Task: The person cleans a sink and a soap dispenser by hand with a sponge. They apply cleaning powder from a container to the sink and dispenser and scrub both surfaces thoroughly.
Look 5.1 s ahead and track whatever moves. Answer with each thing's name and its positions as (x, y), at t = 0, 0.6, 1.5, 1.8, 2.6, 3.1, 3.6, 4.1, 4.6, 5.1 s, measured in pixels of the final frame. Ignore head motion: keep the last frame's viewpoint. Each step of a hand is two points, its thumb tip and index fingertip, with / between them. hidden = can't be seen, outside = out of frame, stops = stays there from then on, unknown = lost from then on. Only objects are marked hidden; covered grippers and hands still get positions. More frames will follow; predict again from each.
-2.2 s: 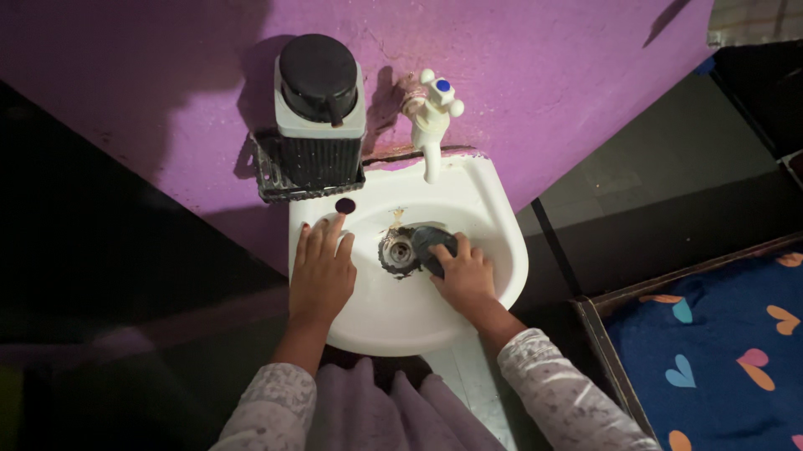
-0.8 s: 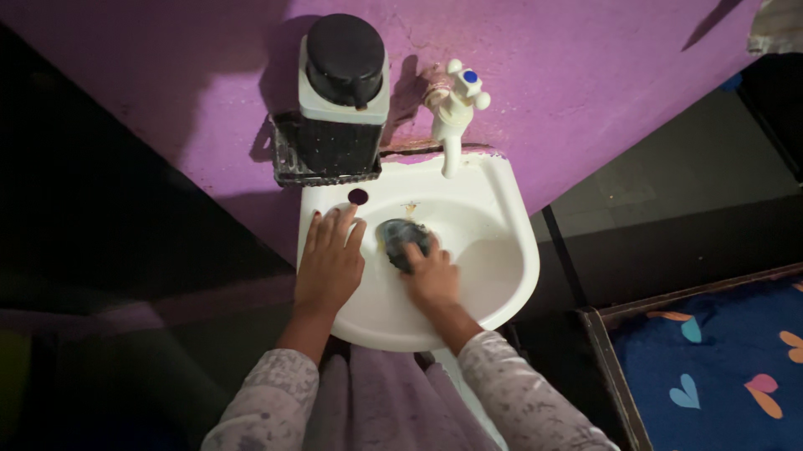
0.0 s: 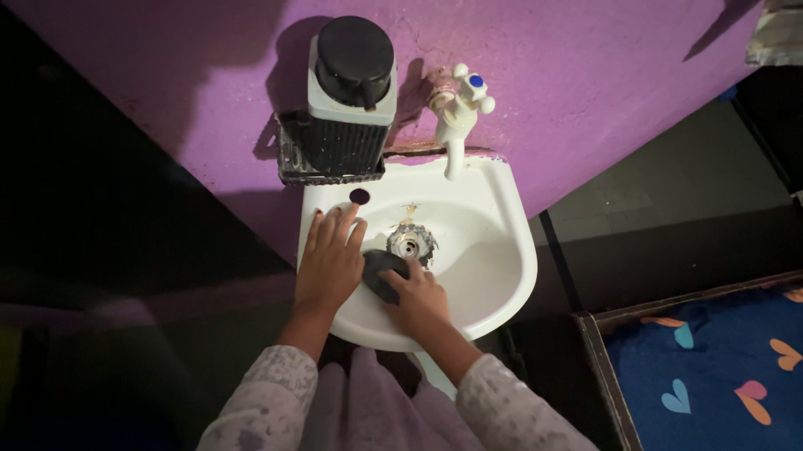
dark oval scrub brush with yellow bristles: (388, 276) (392, 290) (470, 222) (474, 267) (460, 278) (455, 215) (405, 294) (481, 240) (476, 220) (516, 208)
left hand: (357, 249)/(360, 221) (355, 243)/(358, 219) (363, 233)/(367, 213) (363, 231)/(368, 209) stops
right hand: (392, 307)/(389, 274) (385, 315)/(388, 283) (492, 244)/(467, 223) (476, 303)/(472, 264) (456, 307)/(458, 273) (479, 232)/(456, 224) (392, 315)/(400, 284) (496, 269)/(477, 244) (495, 254)/(470, 226) (487, 229)/(521, 193)

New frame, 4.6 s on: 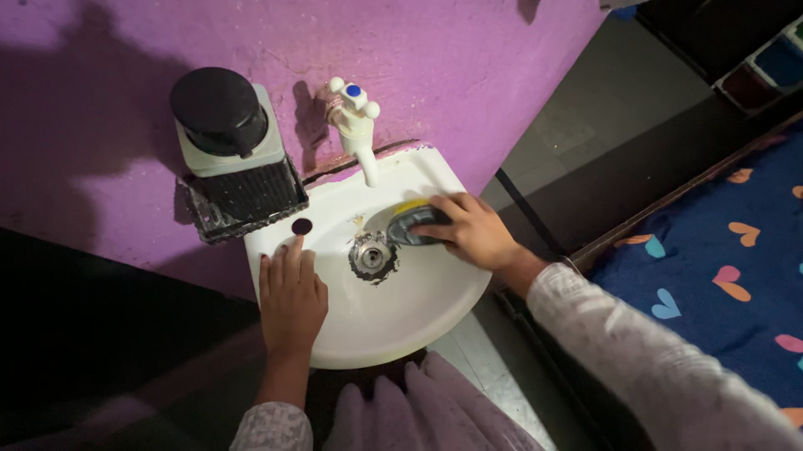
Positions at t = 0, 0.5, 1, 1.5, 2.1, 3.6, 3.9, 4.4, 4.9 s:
dark oval scrub brush with yellow bristles: (419, 223) (450, 200) (459, 219) (429, 151) (474, 199) (361, 219) (392, 208) (321, 247) (343, 214)
left hand: (313, 275)/(307, 253) (309, 276)/(303, 253) (309, 275)/(304, 256) (309, 277)/(302, 255) (308, 278)/(303, 257) (303, 282)/(294, 254) stops
right hand: (450, 248)/(416, 231) (432, 228)/(449, 184) (447, 249)/(459, 203) (421, 171)/(438, 135) (467, 207)/(481, 175) (372, 256)/(357, 213) (381, 242)/(390, 192) (346, 280)/(316, 238) (348, 254)/(343, 202)

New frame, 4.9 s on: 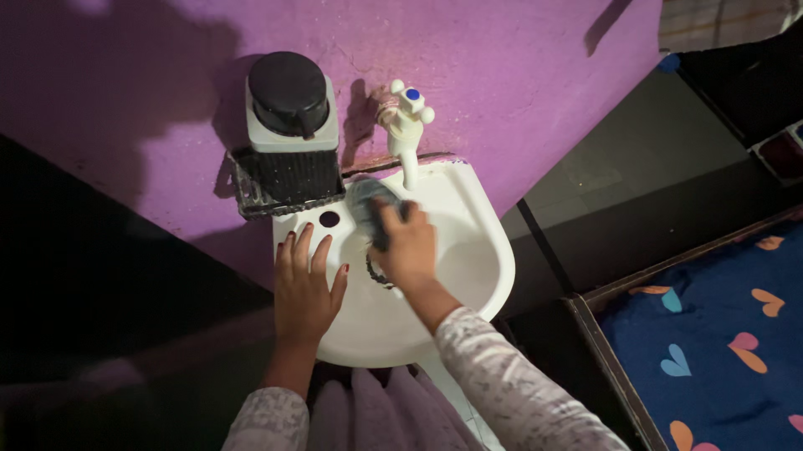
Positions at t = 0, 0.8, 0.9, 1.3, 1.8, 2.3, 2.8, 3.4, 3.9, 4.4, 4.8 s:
dark oval scrub brush with yellow bristles: (376, 210) (444, 223) (442, 234) (356, 281) (435, 274) (447, 270) (347, 301) (430, 230) (441, 227) (387, 236) (358, 253)
left hand: (346, 265)/(326, 237) (342, 265)/(318, 236) (343, 265)/(320, 236) (342, 265)/(322, 239) (341, 266)/(322, 244) (327, 268)/(323, 254) (330, 272)/(321, 241) (338, 269)/(321, 239) (340, 268)/(322, 238) (342, 271)/(321, 240) (347, 271)/(321, 238)
right hand: (373, 250)/(380, 199) (440, 255)/(442, 210) (426, 264)/(444, 221) (350, 313)/(363, 266) (428, 306)/(436, 269) (442, 297)/(448, 262) (331, 274)/(351, 274) (451, 221)/(424, 217) (467, 226)/(433, 221) (406, 220)/(382, 233) (378, 232)/(359, 242)

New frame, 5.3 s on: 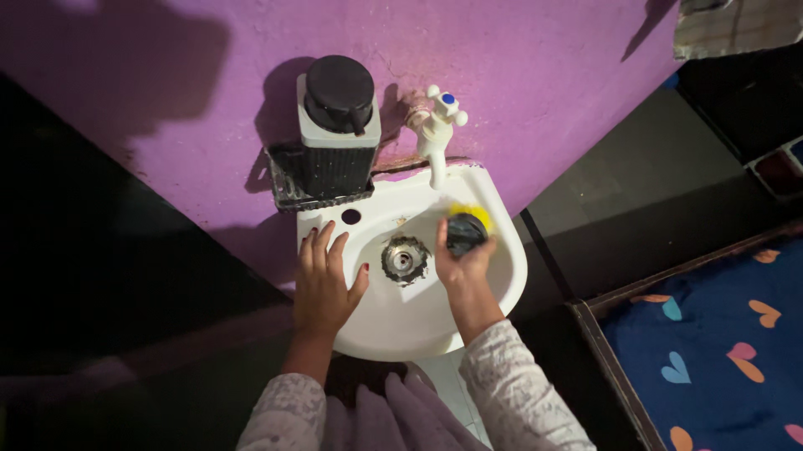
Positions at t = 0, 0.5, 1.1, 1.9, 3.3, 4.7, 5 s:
dark oval scrub brush with yellow bristles: (467, 231) (367, 298) (388, 286) (418, 267) (424, 254) (441, 282) (417, 301)
right hand: (493, 236)/(463, 217) (352, 299)/(360, 260) (388, 315)/(380, 277) (415, 297)/(413, 258) (419, 281)/(415, 244) (431, 304)/(433, 287) (418, 321)/(413, 298)

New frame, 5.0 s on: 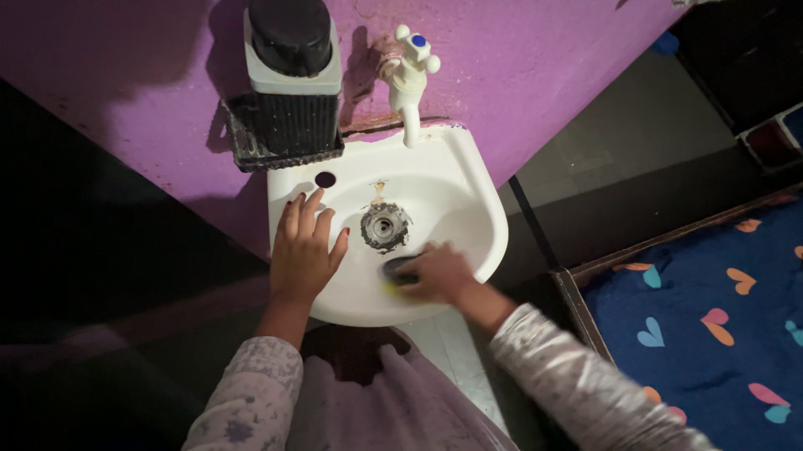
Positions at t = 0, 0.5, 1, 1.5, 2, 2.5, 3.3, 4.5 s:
dark oval scrub brush with yellow bristles: (404, 273) (384, 278) (437, 204) (435, 259) (346, 279) (381, 200) (363, 208) (323, 196)
left hand: (345, 231)/(329, 211) (344, 230)/(329, 214) (346, 229)/(331, 214) (345, 230)/(330, 213) (264, 226)/(249, 209) (251, 241)/(237, 225) (232, 256)/(226, 242) (315, 218)/(290, 181)
right hand: (405, 292)/(400, 270) (378, 306)/(375, 280) (459, 225)/(441, 214) (432, 280)/(430, 253) (331, 294)/(352, 252) (402, 180)/(375, 193) (364, 191)/(410, 193) (329, 224)/(304, 194)

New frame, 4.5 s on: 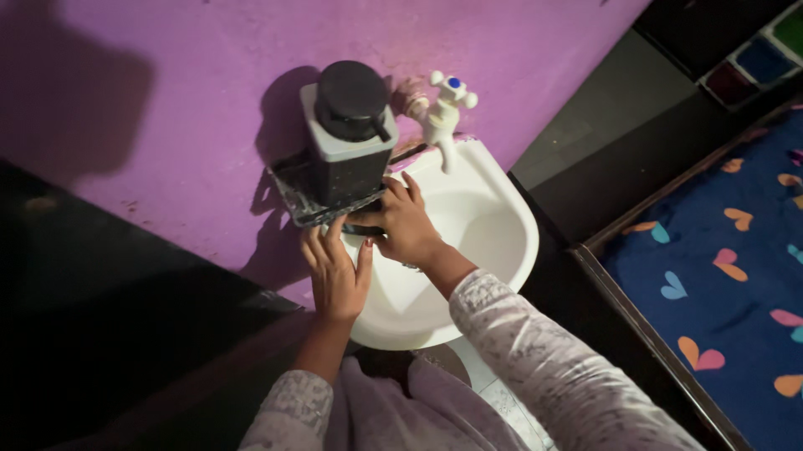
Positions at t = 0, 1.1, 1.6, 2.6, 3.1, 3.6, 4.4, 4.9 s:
dark oval scrub brush with yellow bristles: (368, 220) (472, 142) (522, 194) (481, 132) (504, 230) (427, 268) (478, 223) (431, 262)
left hand: (371, 243)/(341, 214) (386, 228)/(385, 202) (387, 220)/(385, 197) (386, 225)/(383, 209) (393, 224)/(388, 209) (399, 228)/(390, 204) (404, 226)/(388, 213) (401, 224)/(386, 212)
right hand: (377, 245)/(351, 222) (462, 171)/(465, 129) (512, 200)/(527, 168) (468, 156)/(477, 116) (493, 258)/(495, 212) (418, 289)/(414, 267) (466, 255)/(470, 229) (433, 283)/(434, 258)

